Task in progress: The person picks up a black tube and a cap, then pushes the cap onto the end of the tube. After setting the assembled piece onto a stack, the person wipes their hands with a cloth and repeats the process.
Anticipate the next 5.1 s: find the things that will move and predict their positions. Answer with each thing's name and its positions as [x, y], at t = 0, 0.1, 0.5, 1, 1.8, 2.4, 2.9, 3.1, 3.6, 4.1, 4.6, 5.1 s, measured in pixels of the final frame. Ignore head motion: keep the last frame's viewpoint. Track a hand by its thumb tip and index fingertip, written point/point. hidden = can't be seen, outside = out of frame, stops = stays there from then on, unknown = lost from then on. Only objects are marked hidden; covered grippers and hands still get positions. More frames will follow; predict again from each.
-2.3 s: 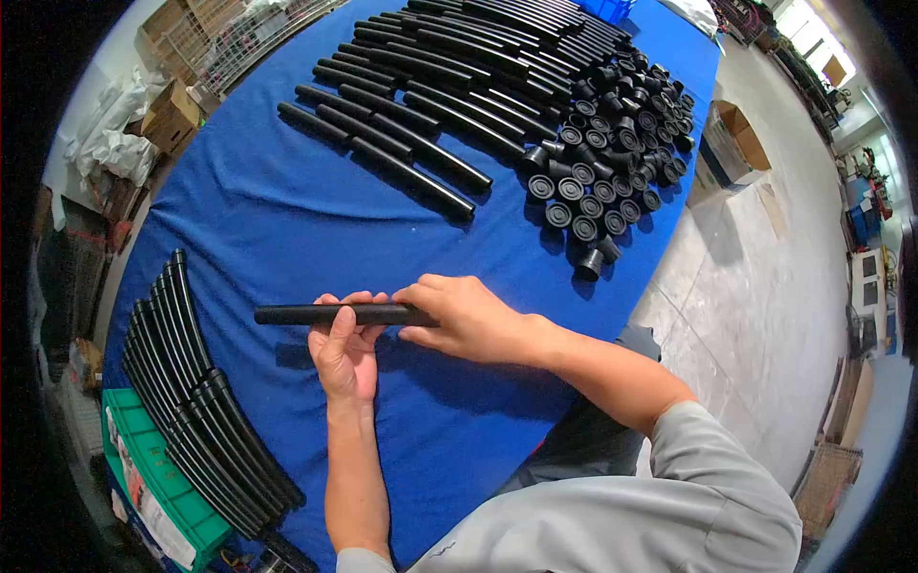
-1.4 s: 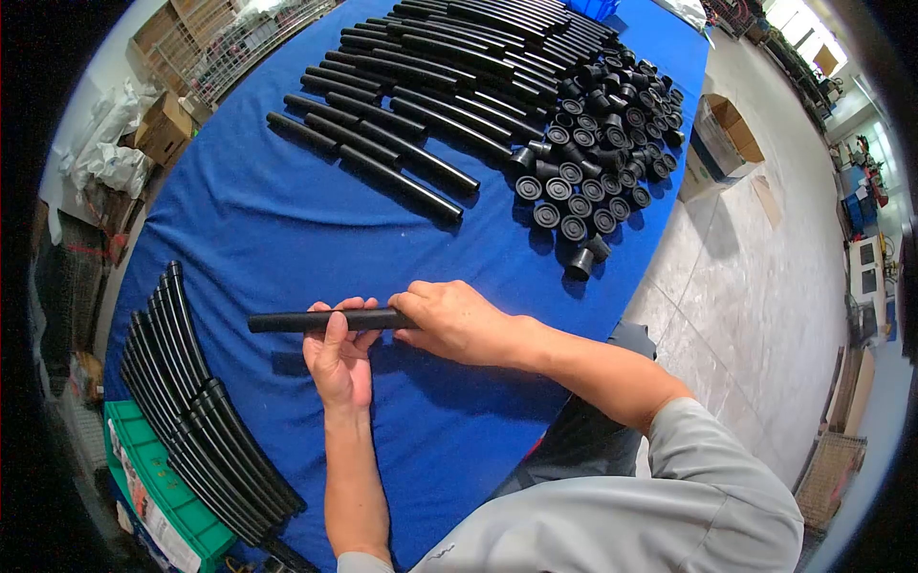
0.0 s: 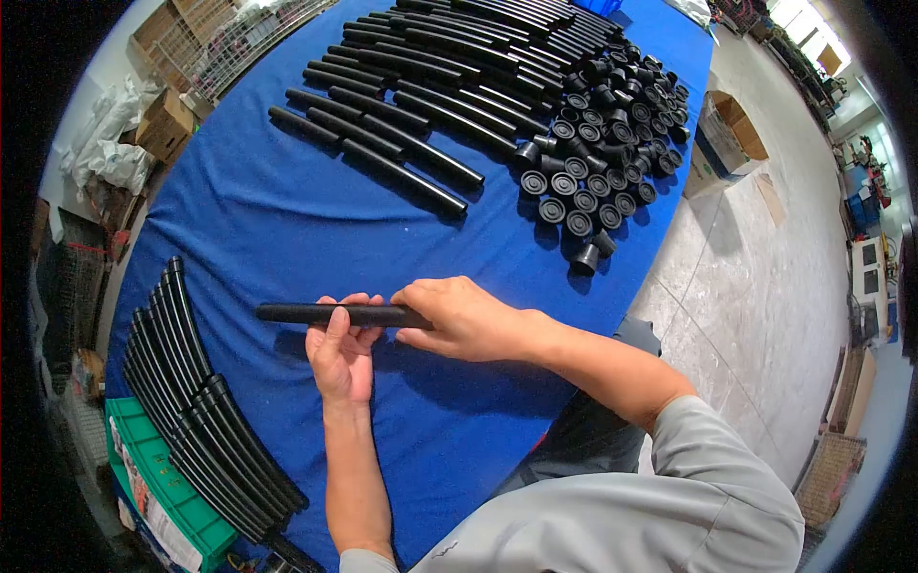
right hand: [406, 336]/[398, 306] [407, 334]/[399, 306] [404, 339]/[399, 309] [407, 335]/[401, 310] [404, 329]/[392, 298] [410, 330]/[394, 299] [409, 330]/[399, 299] [410, 331]/[396, 298] [403, 330]/[395, 303] [417, 320]/[394, 296] [415, 339]/[404, 312] [405, 328]/[392, 296]

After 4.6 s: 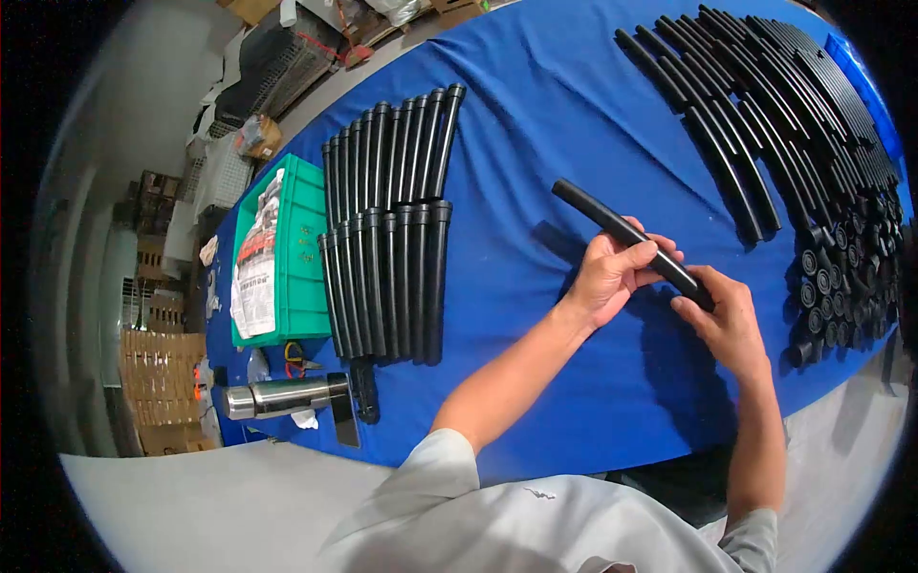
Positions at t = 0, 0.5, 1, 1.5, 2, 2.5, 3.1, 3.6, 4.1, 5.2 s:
black tube: [635, 241] [635, 238] [638, 244] [645, 241] [636, 240] [647, 242] [646, 245] [654, 245] [653, 250] [616, 333]
black end cap: [703, 297] [705, 297] [708, 298] [711, 289] [711, 284] [712, 284] [698, 295] [702, 296] [706, 297] [709, 332]
left hand: [650, 245]/[642, 228] [648, 240]/[640, 222] [645, 246]/[640, 228] [646, 240]/[643, 222] [637, 240]/[635, 219] [630, 239]/[637, 221] [633, 237]/[636, 222] [636, 237]/[641, 219] [628, 233]/[635, 220] [613, 349]/[632, 318]
right hand: [680, 310]/[684, 281] [681, 295]/[689, 263] [678, 311]/[680, 294] [688, 296]/[696, 265] [700, 318]/[706, 255] [690, 290]/[698, 266] [680, 303]/[687, 266] [689, 294]/[699, 273] [695, 306]/[696, 282] [686, 351]/[682, 306]

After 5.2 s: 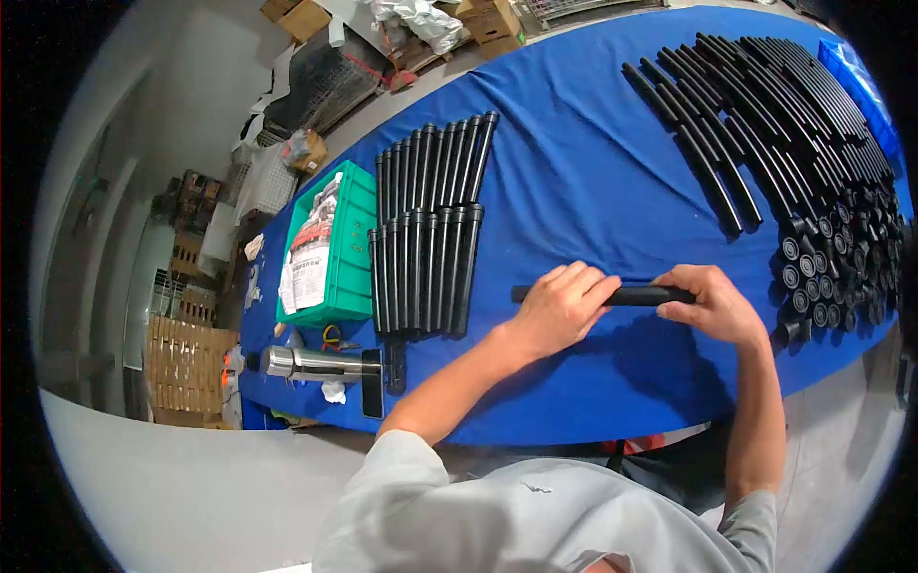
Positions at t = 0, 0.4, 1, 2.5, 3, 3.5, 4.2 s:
black tube: [605, 295] [434, 249] [429, 259] hidden hidden hidden hidden
black end cap: [684, 295] [440, 202] [431, 214] hidden hidden hidden hidden
black tube: [713, 176] [713, 176] [713, 176] [713, 176] [713, 176] [711, 175] [635, 193]
black end cap: [789, 331] [789, 331] [789, 331] [784, 330] [678, 235] hidden hidden
left hand: [604, 312]/[616, 282] [440, 256]/[424, 246] [439, 264]/[417, 252] [783, 344]/[788, 321] [684, 230]/[671, 226] [710, 226]/[734, 201] [666, 202]/[638, 163]
right hand: [664, 310]/[661, 275] [667, 283]/[679, 225] [664, 284]/[675, 230] [649, 319]/[638, 304] [691, 269]/[713, 238] [764, 228]/[774, 213] [729, 261]/[734, 236]

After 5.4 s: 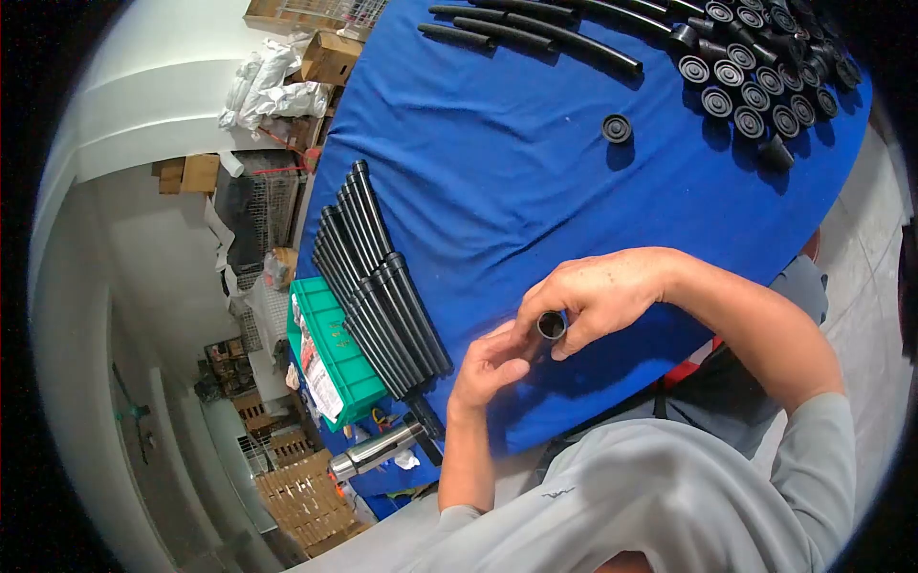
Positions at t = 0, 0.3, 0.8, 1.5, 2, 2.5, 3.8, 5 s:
black tube: [546, 329] [538, 327] [536, 319] [532, 308] [529, 314] [542, 332] [520, 301] [520, 281]
left hand: [524, 366]/[535, 337] [528, 363]/[532, 323] [529, 358]/[539, 324] [487, 325]/[517, 318] [532, 340]/[507, 315] [524, 357]/[533, 328] [522, 316]/[492, 300] [514, 347]/[518, 318]
right hand: [563, 358]/[526, 343] [556, 351]/[527, 335] [545, 346]/[536, 331] [542, 334]/[512, 309] [550, 333]/[520, 312] [563, 355]/[534, 339] [543, 305]/[537, 286] [539, 284]/[538, 265]

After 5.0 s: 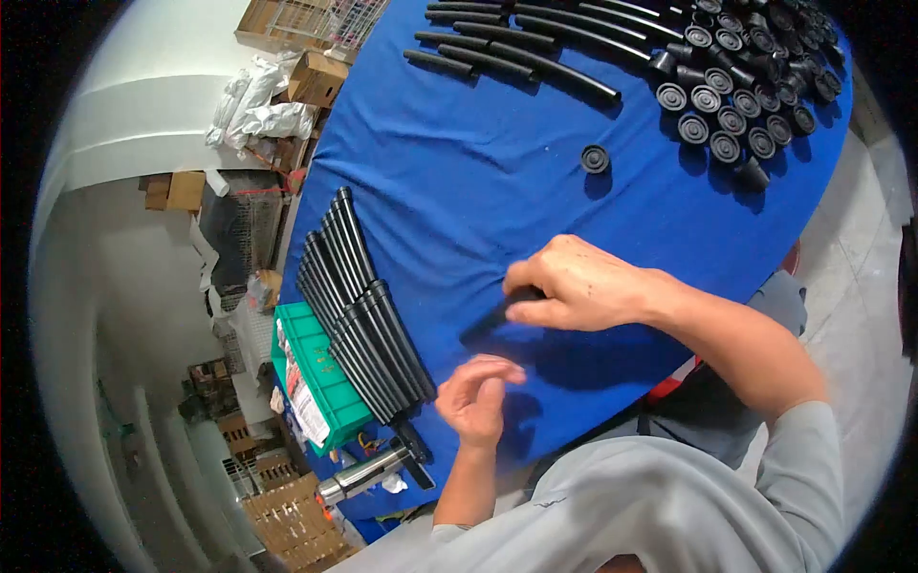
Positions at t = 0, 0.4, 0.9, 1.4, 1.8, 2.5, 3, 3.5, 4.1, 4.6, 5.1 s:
black tube: [502, 311] [473, 246] [456, 226] [448, 233] [455, 231] [460, 234] [459, 231] [460, 232] [478, 225] [474, 227] [486, 214]
black end cap: [594, 159] [594, 159] [574, 172] [527, 206] [527, 212] [529, 216] [527, 218] [526, 217] [549, 210] [530, 218] [552, 199]
left hand: [497, 374]/[501, 346] [485, 248]/[487, 212] [481, 223]/[470, 205] [485, 224]/[466, 208] [493, 222]/[476, 209] [495, 220]/[488, 217] [496, 221]/[489, 217] [494, 218]/[489, 214] [474, 219]/[478, 218] [475, 221]/[473, 214] [490, 215]/[525, 219]
right hand: [520, 314]/[519, 295] [513, 256]/[508, 211] [586, 184]/[567, 153] [526, 223]/[519, 194] [531, 227]/[524, 200] [532, 231]/[523, 202] [531, 235]/[523, 206] [532, 233]/[522, 204] [534, 233]/[528, 203] [522, 246]/[500, 177] [533, 218]/[530, 194]

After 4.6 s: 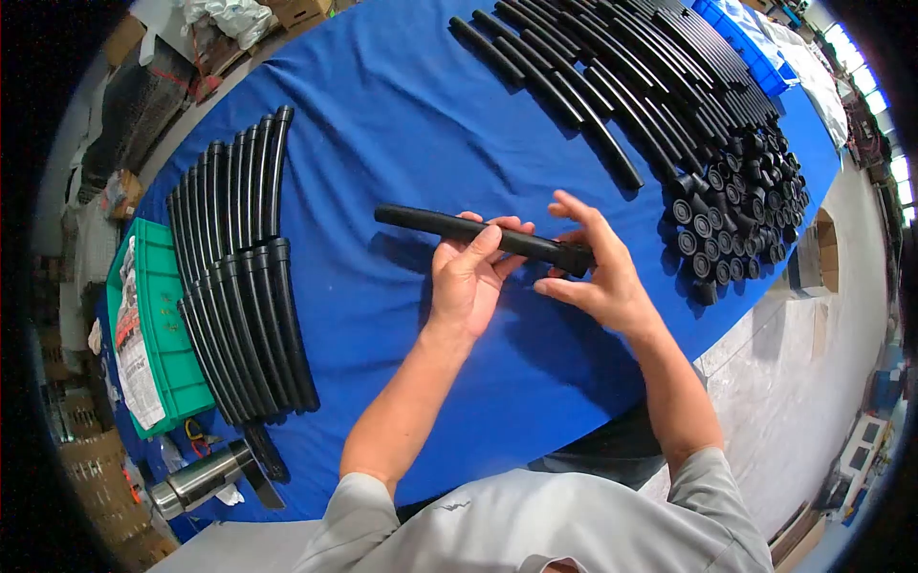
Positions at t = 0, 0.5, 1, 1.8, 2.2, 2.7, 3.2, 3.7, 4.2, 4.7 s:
black tube: [480, 233] [502, 226] [486, 245] [487, 242] [487, 241] [510, 242] [511, 237] [510, 241] [505, 237] [496, 238]
black end cap: [575, 258] [595, 249] [580, 257] [581, 256] [575, 259] [587, 268] [593, 260] [583, 264] stops
left hand: [488, 228]/[484, 218] [514, 231]/[532, 250] [509, 246]/[515, 219] [510, 244]/[509, 228] [508, 244]/[508, 227] [498, 238]/[510, 217] [497, 240]/[505, 214] [498, 239]/[505, 211] [501, 240]/[501, 222] [494, 233]/[503, 227]
right hand: [541, 278]/[555, 202] [561, 256]/[562, 231] [545, 269]/[546, 238] [555, 271]/[558, 234] [554, 273]/[555, 238] [561, 276]/[569, 245] [565, 273]/[572, 241] [566, 283]/[569, 250] [563, 274]/[570, 235] [557, 282]/[561, 242]

